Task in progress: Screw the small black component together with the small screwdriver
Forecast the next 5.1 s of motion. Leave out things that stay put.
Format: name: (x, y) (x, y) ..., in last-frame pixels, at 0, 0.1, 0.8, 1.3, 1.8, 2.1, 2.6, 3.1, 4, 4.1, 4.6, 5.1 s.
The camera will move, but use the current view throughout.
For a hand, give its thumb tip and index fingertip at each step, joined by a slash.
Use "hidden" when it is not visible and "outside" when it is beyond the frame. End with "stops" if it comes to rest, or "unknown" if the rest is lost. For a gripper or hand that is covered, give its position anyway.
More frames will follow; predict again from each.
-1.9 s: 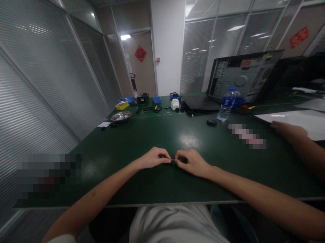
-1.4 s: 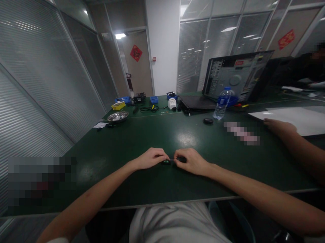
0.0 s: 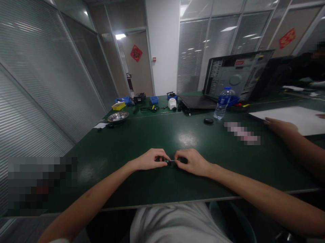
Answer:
small screwdriver: (179, 160) (179, 160) (179, 161) (178, 160) (178, 160) (178, 161) (179, 160) (181, 155) (182, 143) stops
small black component: (167, 162) (167, 162) (169, 162) (170, 162) (169, 162) (169, 163) (169, 163) (165, 161) (121, 136) (117, 135) (106, 137) (107, 137)
left hand: (168, 166)/(171, 162) (168, 166)/(171, 162) (171, 165)/(175, 165) (172, 162)/(175, 163) (171, 160)/(175, 161) (168, 157)/(171, 156) (164, 155)/(170, 153) (169, 167)/(170, 164) (121, 136)/(123, 134) (117, 136)/(118, 134) (106, 137)/(106, 135) (107, 137)/(108, 136)
right hand: (178, 162)/(176, 162) (178, 162)/(176, 163) (177, 163)/(175, 162) (175, 162)/(174, 161) (176, 162)/(174, 161) (176, 162)/(175, 162) (176, 162)/(175, 161) (178, 154)/(177, 156) (180, 145)/(179, 144) stops

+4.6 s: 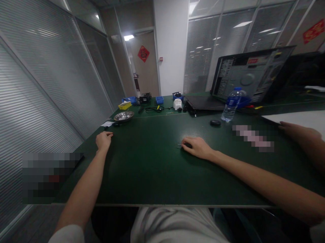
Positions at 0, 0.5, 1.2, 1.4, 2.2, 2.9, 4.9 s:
small screwdriver: (186, 144) (186, 144) (186, 145) (186, 145) (186, 145) (186, 147) (181, 156)
small black component: (112, 135) (113, 135) hidden hidden hidden (147, 143) (170, 159)
left hand: (112, 135)/(112, 134) (113, 135)/(114, 134) (112, 135)/(113, 135) (112, 134)/(113, 134) (112, 136)/(112, 135) (148, 144)/(148, 143) unknown
right hand: (183, 147)/(183, 146) (184, 147)/(183, 146) (184, 147)/(183, 146) (184, 147)/(183, 146) (184, 147)/(183, 146) (183, 149)/(182, 148) (179, 157)/(178, 157)

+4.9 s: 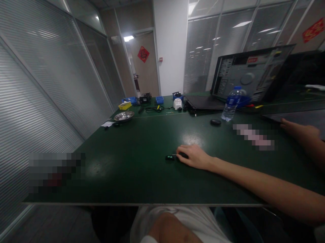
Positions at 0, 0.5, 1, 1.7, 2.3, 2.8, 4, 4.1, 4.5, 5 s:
small screwdriver: (181, 155) (181, 155) (182, 155) (185, 163) (183, 163) (182, 166) (181, 165) (182, 164) stops
small black component: (170, 158) (170, 158) (170, 158) (170, 166) (170, 167) (173, 167) (171, 167) (171, 167) (169, 166) (121, 161)
tiny green circuit board: (170, 157) (170, 157) (170, 157) (170, 165) hidden hidden (164, 164) hidden hidden hidden
right hand: (179, 156)/(178, 156) (179, 157)/(178, 156) (179, 157)/(180, 157) (182, 165)/(182, 165) (181, 166)/(180, 165) (179, 168)/(178, 168) (179, 167)/(178, 167) (179, 166)/(178, 166) stops

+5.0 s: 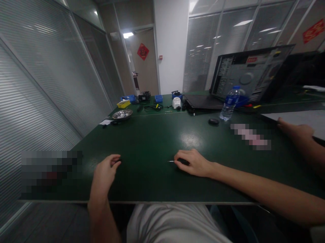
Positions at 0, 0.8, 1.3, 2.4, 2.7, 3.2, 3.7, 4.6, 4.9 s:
small black component: (118, 160) (88, 166) (88, 167) (90, 166) (90, 166) (89, 166) (155, 164) (168, 166) (168, 165)
left hand: (119, 162)/(120, 159) (85, 166)/(87, 163) (84, 166)/(87, 164) (85, 166)/(85, 165) (86, 166)/(88, 164) (85, 166)/(85, 168) (149, 165)/(153, 167) (167, 165)/(170, 165) (166, 165)/(170, 165)

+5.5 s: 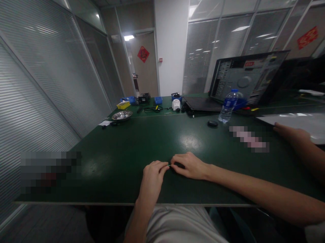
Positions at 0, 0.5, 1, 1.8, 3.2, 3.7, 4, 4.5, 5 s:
small black component: (169, 167) (166, 168) (167, 167) (159, 162) (99, 137) stops
left hand: (167, 166)/(171, 166) (159, 165)/(162, 162) (171, 170)/(171, 163) (160, 164)/(161, 162) (98, 137)/(99, 136) (98, 137)/(98, 137) (99, 137)/(98, 137) stops
right hand: (174, 167)/(173, 167) (174, 167)/(174, 167) (175, 164)/(174, 163) stops

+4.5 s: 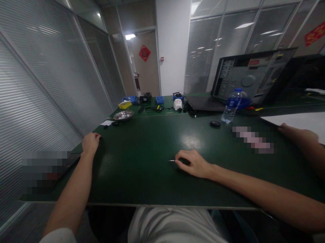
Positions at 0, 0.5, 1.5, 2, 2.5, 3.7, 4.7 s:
small black component: (100, 138) (101, 139) (102, 139) (101, 137) (105, 137) (168, 159) (170, 159)
left hand: (100, 136)/(100, 137) (100, 138)/(101, 139) (102, 138)/(100, 138) (100, 137)/(100, 138) (107, 137)/(106, 137) (170, 159)/(171, 158) (172, 161)/(174, 159)

